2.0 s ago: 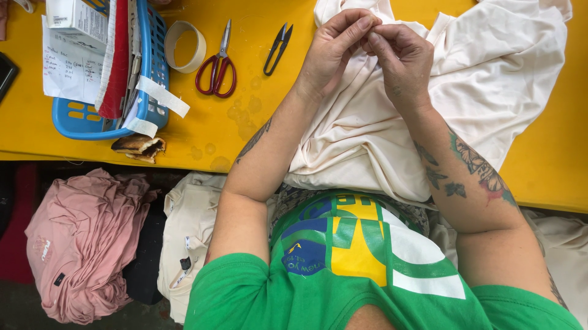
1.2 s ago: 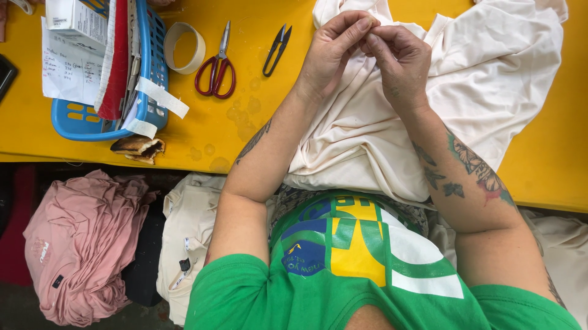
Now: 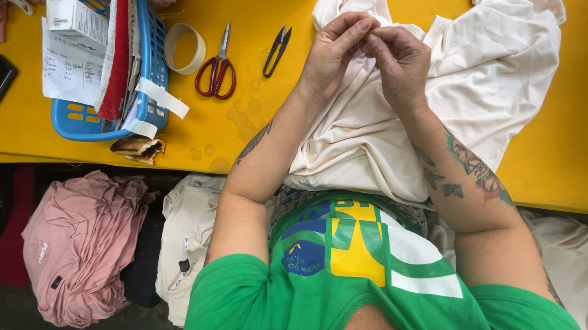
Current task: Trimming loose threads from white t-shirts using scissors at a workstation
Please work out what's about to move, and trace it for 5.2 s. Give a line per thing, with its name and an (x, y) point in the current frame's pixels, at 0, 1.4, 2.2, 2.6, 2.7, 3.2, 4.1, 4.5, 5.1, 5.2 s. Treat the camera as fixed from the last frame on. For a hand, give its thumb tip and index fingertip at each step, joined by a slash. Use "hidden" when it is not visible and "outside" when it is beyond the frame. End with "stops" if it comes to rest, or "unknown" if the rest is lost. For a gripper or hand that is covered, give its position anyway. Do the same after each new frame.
white t-shirt: (432, 103) (432, 104) (435, 104) (434, 105) (434, 105) (404, 111) (411, 108) stops
left hand: (367, 24)/(372, 23) (370, 29)/(377, 21) (363, 25)/(375, 14) (368, 30)/(370, 30) (367, 30)/(369, 30) (349, 10)/(354, 6) (365, 25)/(374, 11) (368, 43)/(376, 42) (368, 25)/(371, 27) (368, 23)/(372, 24)
right hand: (370, 36)/(368, 39) (369, 36)/(367, 37) (368, 36)/(366, 37) (364, 39)/(361, 45) (364, 39)/(362, 48) (382, 23)/(383, 25) (383, 38)/(385, 45) (377, 51)/(376, 58) (370, 48)/(386, 25) (369, 47)/(382, 24)

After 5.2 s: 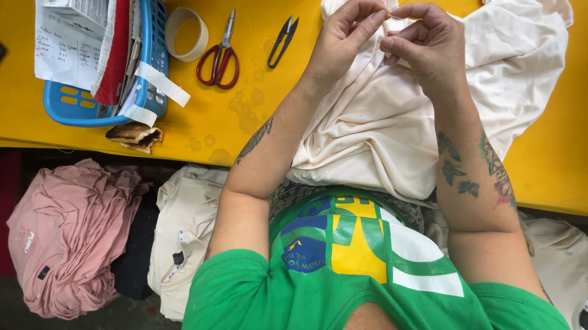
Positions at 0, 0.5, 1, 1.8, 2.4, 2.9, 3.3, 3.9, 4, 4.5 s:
white t-shirt: (418, 105) (407, 111) (402, 116) (414, 109) (408, 102) (414, 103) (413, 103) (409, 104) (406, 105) (420, 105)
left hand: (382, 16)/(385, 17) (372, 7)/(379, 10) (362, 1)/(367, 9) (386, 21)/(388, 24) outside/(332, 14) (364, 7)/(374, 1) (369, 12)/outside (356, 10)/outside (356, 7)/(362, 2) (368, 16)/(366, 17)
right hand: (380, 41)/(394, 18) (373, 41)/(366, 48) (367, 46)/(374, 75) (396, 21)/(399, 22) outside outside/(455, 7) outside outside (427, 2)/outside (431, 10)/outside

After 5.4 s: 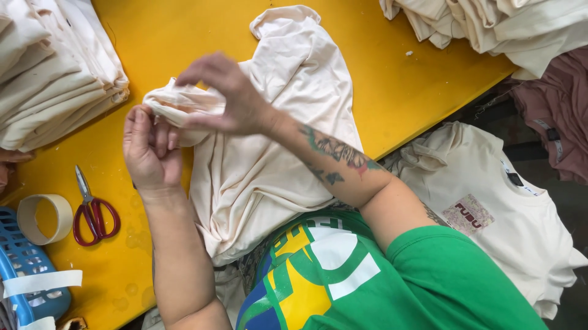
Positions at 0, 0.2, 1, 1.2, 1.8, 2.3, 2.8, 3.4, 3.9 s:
white t-shirt: (271, 147) (272, 122) (274, 120) (272, 119) (268, 136) (256, 152) (258, 148) (258, 146) (254, 142)
left hand: (141, 114)/(147, 112) (144, 115)/(148, 110) (153, 120)/(150, 121) (151, 120)/(148, 121) (118, 112)/(119, 107) (135, 118)/(139, 115) (132, 116)/(137, 115) (142, 125)/(148, 124) (150, 114)/(154, 112)
right hand: (180, 124)/(179, 87) (180, 116)/(183, 112) (189, 141)/(163, 126) (200, 137)/(165, 131) (207, 117)/(193, 100) (185, 132)/(177, 106) (190, 119)/(183, 124) (199, 101)/(199, 102) (195, 83)/(192, 73)

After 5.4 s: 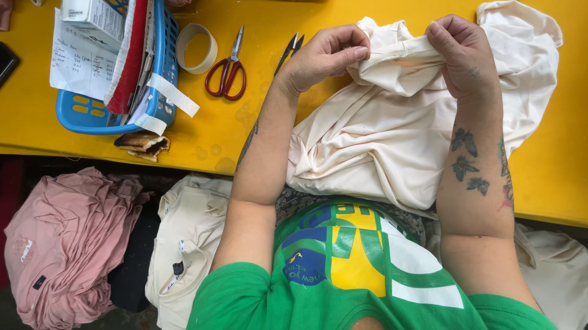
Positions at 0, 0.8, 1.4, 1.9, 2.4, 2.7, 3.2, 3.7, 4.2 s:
white t-shirt: (418, 119) (420, 118) (415, 117) (416, 118) (410, 123) (414, 125) (408, 122) stops
left hand: (366, 52)/(363, 57) (341, 15)/(345, 16) (342, 8)/(346, 3) (345, 7)/(350, 3) (354, 20)/(357, 22) (377, 40)/(379, 42) (349, 20)/(351, 21) (344, 17)/(346, 19) (345, 20)/(345, 22)
right hand: (432, 26)/(432, 36) (434, 35)/(437, 1) (390, 66)/(391, 45) (421, 30)/(412, 24) (397, 37)/(369, 49) (396, 32)/(372, 49) (408, 30)/(407, 26) (403, 33)/(406, 28) (397, 41)/(410, 33)

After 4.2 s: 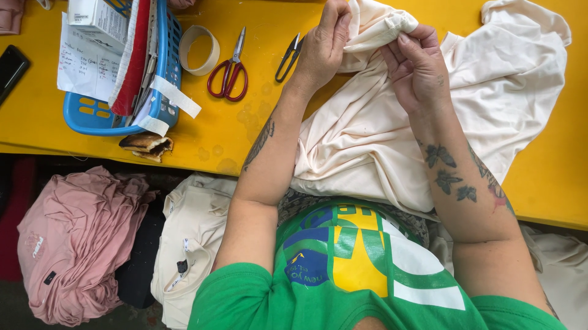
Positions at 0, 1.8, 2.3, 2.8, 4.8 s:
white t-shirt: (406, 121) (393, 107) (405, 124) (404, 143) (419, 104)
right hand: (400, 40)/(413, 32) (361, 174)/(350, 158) (430, 117)/(433, 107) (336, 118)/(343, 107) (488, 12)/(492, 8)

